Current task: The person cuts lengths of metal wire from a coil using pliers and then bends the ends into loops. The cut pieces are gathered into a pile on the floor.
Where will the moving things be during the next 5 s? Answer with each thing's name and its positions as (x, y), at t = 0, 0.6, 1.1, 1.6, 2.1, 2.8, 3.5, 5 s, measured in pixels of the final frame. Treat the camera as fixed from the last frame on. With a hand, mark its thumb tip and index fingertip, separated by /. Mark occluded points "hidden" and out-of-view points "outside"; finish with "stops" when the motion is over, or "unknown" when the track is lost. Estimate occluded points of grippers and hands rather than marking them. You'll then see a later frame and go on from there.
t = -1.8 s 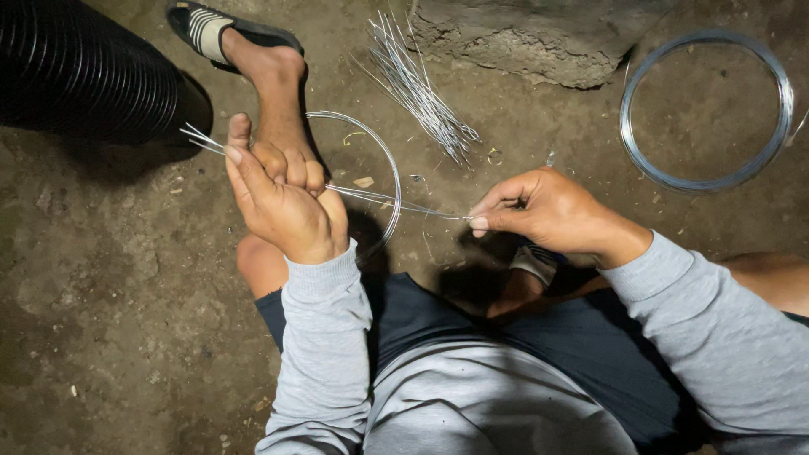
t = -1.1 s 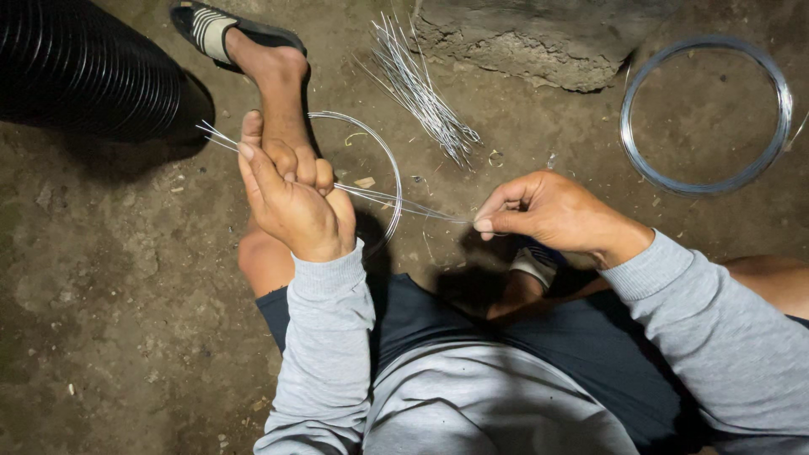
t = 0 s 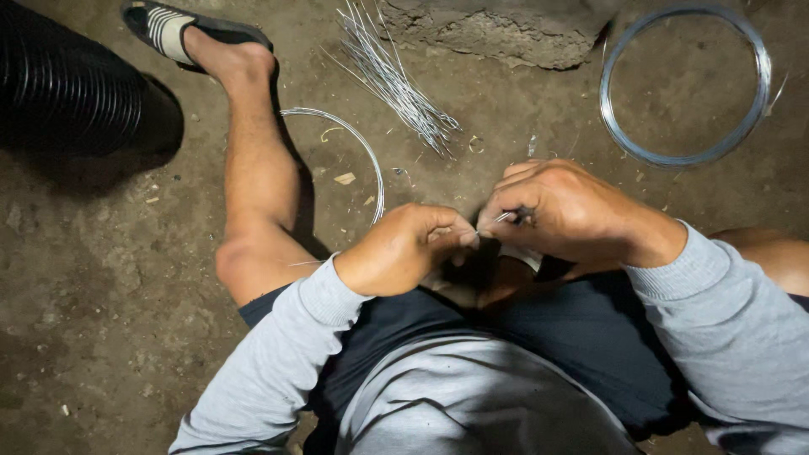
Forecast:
looped silver wire strands: (455, 235) (469, 228) (456, 213) (447, 198) (432, 178) (444, 210) (434, 220) (416, 201)
left hand: (464, 240)/(471, 240) (462, 253)/(472, 230) (451, 223)/(453, 213) (441, 211)/(440, 202) (429, 190)/(424, 184) (435, 219)/(435, 214) (429, 226)/(431, 218) (411, 207)/(411, 205)
right hand: (495, 235)/(490, 228) (497, 233)/(488, 222) (509, 188)/(498, 194) (496, 187)/(481, 178) (452, 216)/(443, 198) (451, 194)/(439, 192) (462, 202)/(466, 199) (451, 239)/(444, 239)

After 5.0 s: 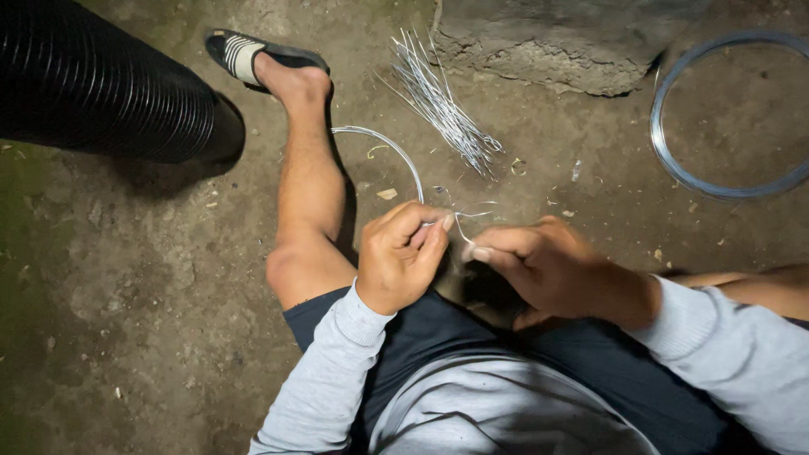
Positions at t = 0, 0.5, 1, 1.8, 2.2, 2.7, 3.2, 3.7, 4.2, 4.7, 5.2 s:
looped silver wire strands: (450, 216) (465, 240) (447, 221) (445, 220) (446, 212) (426, 160) (416, 148) (424, 166) (387, 135) (351, 125) (340, 144)
thin straight wire offcut: hidden hidden hidden hidden hidden hidden hidden hidden hidden (457, 214) (496, 182)
left hand: (445, 222)/(445, 220) (457, 248)/(461, 243) (443, 228)/(443, 224) (440, 228)/(440, 226) (442, 218)/(438, 216) (426, 172)/(429, 182) (417, 156)/(421, 165) (423, 176)/(429, 176) (391, 148)/(394, 150) (349, 134)/(352, 139) (343, 159)/(341, 151)
right hand: (484, 255)/(477, 254) (472, 214)/(468, 226) (470, 247)/(466, 248) (467, 245)/(465, 260) (468, 253)/(464, 251) (458, 207)/(446, 217) (454, 209)/(444, 225) (446, 192)/(441, 192) (457, 202)/(450, 215) (474, 222)/(468, 239) (543, 165)/(562, 121)

